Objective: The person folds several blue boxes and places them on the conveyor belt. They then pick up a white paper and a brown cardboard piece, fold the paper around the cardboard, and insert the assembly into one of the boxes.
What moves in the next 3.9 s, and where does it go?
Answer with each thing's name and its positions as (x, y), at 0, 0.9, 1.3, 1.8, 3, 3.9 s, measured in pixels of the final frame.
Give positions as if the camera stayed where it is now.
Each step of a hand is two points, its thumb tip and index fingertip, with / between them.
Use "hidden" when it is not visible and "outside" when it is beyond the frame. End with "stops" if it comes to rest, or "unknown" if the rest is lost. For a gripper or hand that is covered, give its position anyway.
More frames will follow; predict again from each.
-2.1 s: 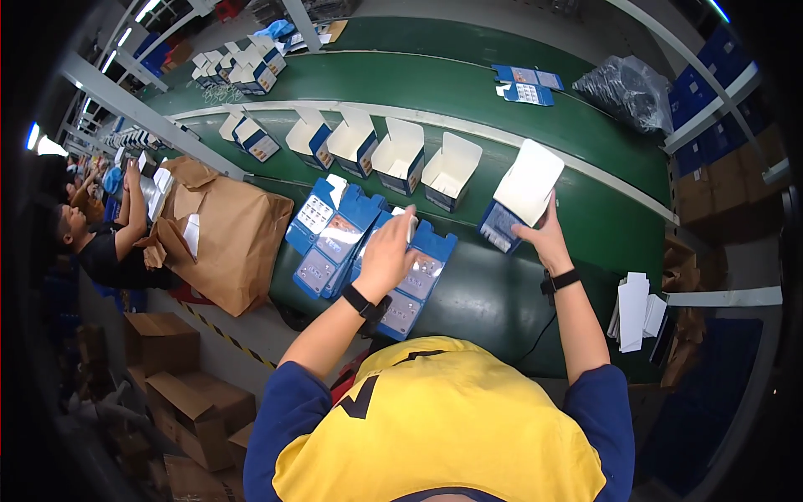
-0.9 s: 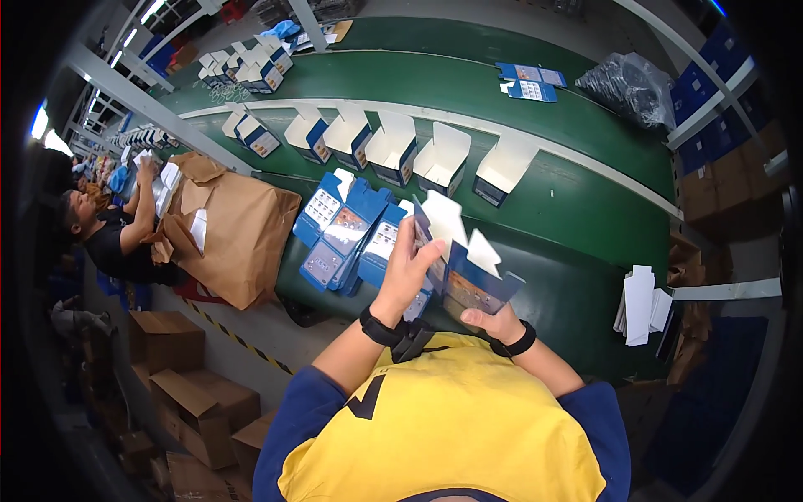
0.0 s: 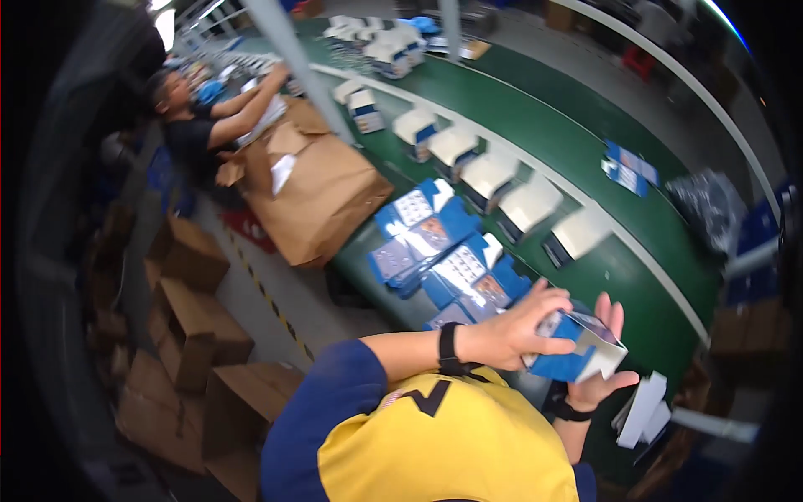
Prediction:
blue box with white interior: (577, 345) (536, 337) (542, 347) (559, 332) (577, 238) (577, 238)
blue box with white interior: (474, 282) (474, 282) (474, 282) (474, 282) (534, 301) (570, 334)
left hand: (538, 357)/(567, 347) (505, 372)/(546, 328) (506, 379)/(556, 314) (529, 353)/(563, 305) (535, 292)/(532, 251) (525, 348)/(552, 316)
right hand: (622, 376)/(617, 304) (531, 340)/(556, 299) (538, 345)/(557, 302) (607, 321)/(596, 290) (510, 341)/(541, 307) (557, 352)/(594, 291)

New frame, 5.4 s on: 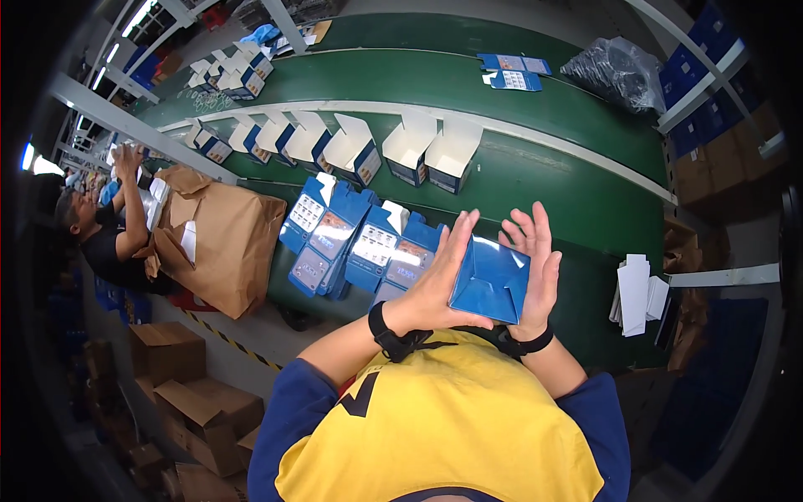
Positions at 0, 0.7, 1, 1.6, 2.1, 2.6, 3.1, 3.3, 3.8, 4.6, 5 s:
blue box with white interior: (489, 279) (518, 164) (499, 169) (507, 171) stops
blue box with white interior: (395, 251) (395, 251) (426, 266) (483, 280) (554, 277) (573, 297) (583, 304) (574, 302) (557, 292) (525, 236) (521, 172)
left hand: (491, 327)/(480, 233) (409, 267)/(387, 219) (407, 277)/(390, 224) (435, 237)/(410, 215) (515, 335)/(514, 248) (506, 304)/(530, 273) (527, 327)/(535, 275) (519, 322)/(534, 274) (516, 324)/(536, 263) (469, 259)/(491, 231) (434, 272)/(423, 226)
right hand: (530, 258)/(508, 214) (502, 195)/(537, 160) (489, 202)/(528, 174) (459, 315)/(465, 261) (522, 313)/(546, 223) (528, 290)/(545, 222) (539, 306)/(552, 262) (526, 296)/(537, 251) (515, 290)/(520, 241) (539, 231)/(532, 211) (508, 200)/(547, 174)

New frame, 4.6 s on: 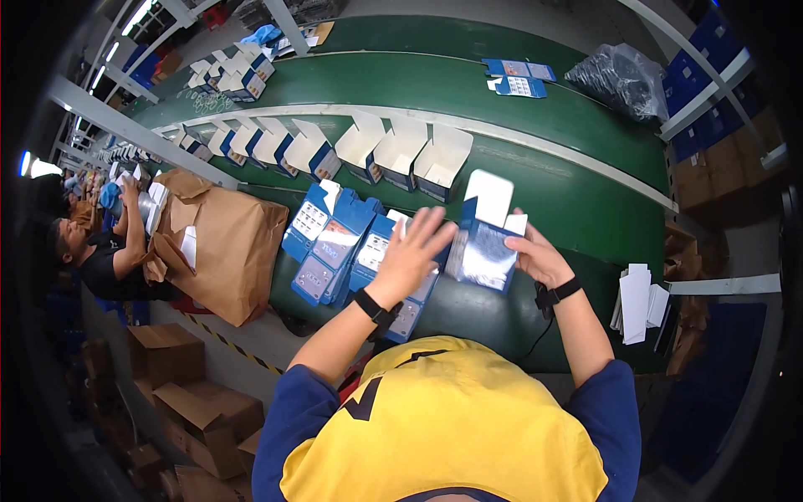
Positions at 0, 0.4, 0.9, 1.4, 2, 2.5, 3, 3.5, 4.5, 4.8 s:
blue box with white interior: (487, 238) (494, 173) stops
blue box with white interior: (391, 274) (413, 271) (494, 276) (537, 297) (589, 316) (584, 301) (569, 301) (551, 309) (560, 321) (558, 305)
left hand: (433, 262)/(452, 233) (402, 276)/(389, 228) (430, 239)/(421, 221) (500, 284)/(478, 233) (497, 300)/(505, 241) (508, 308)/(525, 262) (520, 333)/(528, 293) (512, 345)/(533, 288) (531, 356)/(544, 286) (531, 338)/(542, 288)
right hand: (507, 233)/(506, 213) (483, 203)/(525, 176) (496, 288)/(492, 257) (506, 323)/(518, 259) (560, 362)/(554, 234) (560, 302)/(555, 229) (544, 290)/(548, 247) (517, 303)/(522, 262) (543, 309)/(551, 249) (587, 272)/(568, 238)

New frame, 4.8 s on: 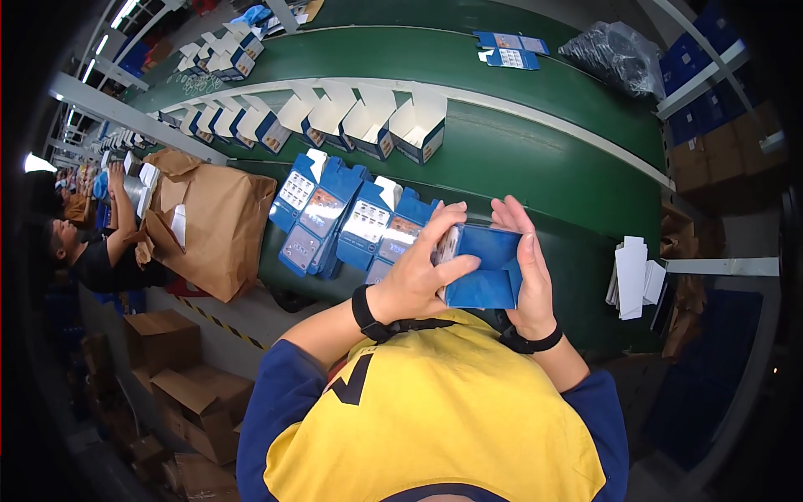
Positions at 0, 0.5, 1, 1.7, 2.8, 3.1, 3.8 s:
blue box with white interior: (481, 266) (493, 255) (504, 258) (496, 142) stops
blue box with white interior: (386, 228) (386, 228) (386, 228) (413, 241) (530, 247) (532, 253) (527, 254)
left hand: (473, 304)/(473, 248) (494, 289)/(461, 201) (493, 282)/(499, 210) (405, 246)/(382, 197) (494, 274)/(485, 198) (495, 273)/(502, 218) (510, 291)/(513, 240)
right hand: (530, 232)/(515, 196) (532, 243)/(518, 193) (559, 218)/(522, 190) (484, 184)/(520, 159) (526, 284)/(547, 192) (527, 266)/(542, 199) (521, 265)/(530, 218)

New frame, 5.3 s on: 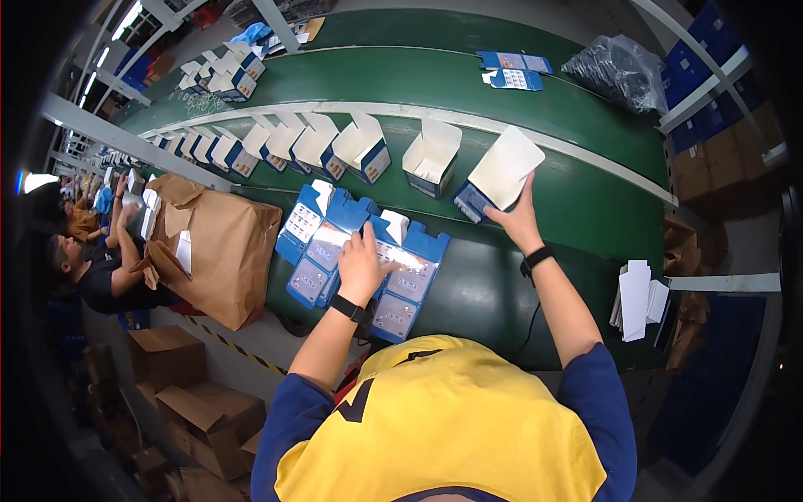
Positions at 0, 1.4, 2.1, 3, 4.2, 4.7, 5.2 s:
blue box with white interior: (499, 176) (475, 179) stops
blue box with white interior: (401, 276) (524, 267) (520, 304) (507, 304) (515, 278) (510, 271) (518, 268)
left hand: (394, 265)/(380, 221) (495, 318)/(494, 242) (499, 331)/(513, 302) (495, 344)/(508, 289) (484, 312)/(504, 328) (482, 314)/(511, 296) (503, 306)/(509, 297)
right hand: (485, 211)/(522, 169) (521, 322)/(547, 223) (535, 297)/(539, 237) (497, 304)/(501, 255) (531, 300)/(533, 255) (518, 299)/(521, 290) (641, 316)/(655, 308)

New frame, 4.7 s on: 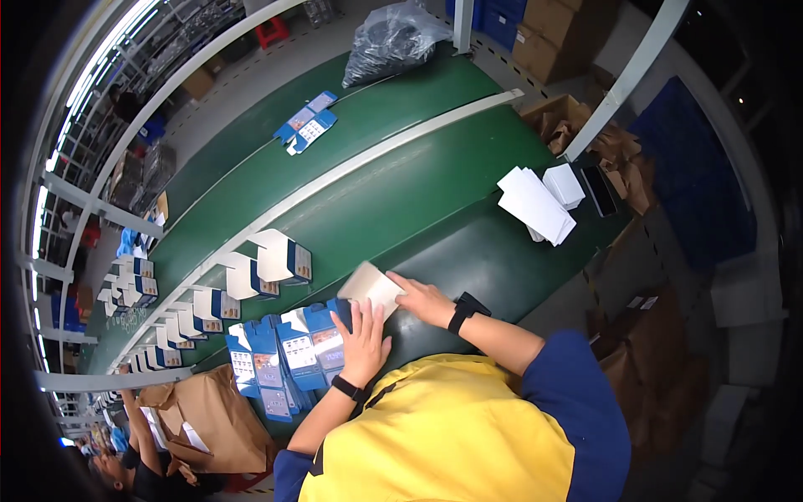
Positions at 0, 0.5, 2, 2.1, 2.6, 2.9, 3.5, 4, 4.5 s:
brown cardboard piece: hidden (544, 195) (409, 286) (412, 288) (426, 273) (437, 338) (441, 309) (436, 275) (462, 312)
white paper sheet: (563, 186) (563, 186) (568, 188) (563, 188) (567, 176) (483, 311) (444, 302) (424, 272) (443, 288)
left hand: (382, 338)/(388, 311) (381, 326)/(377, 317) (410, 295)/(407, 277) (412, 297)/(409, 281) (431, 256)/(428, 256) (446, 265)/(453, 281) (444, 324)/(434, 301) (404, 299)/(402, 296) (414, 313)/(413, 316)
right hand: (400, 306)/(395, 298) (536, 219)/(544, 201) (568, 183)/(582, 175) (569, 192)/(582, 183) (567, 177)/(563, 173) (473, 276)/(464, 275) (443, 303)/(439, 286) (446, 275)/(442, 263) (456, 292)/(427, 268)

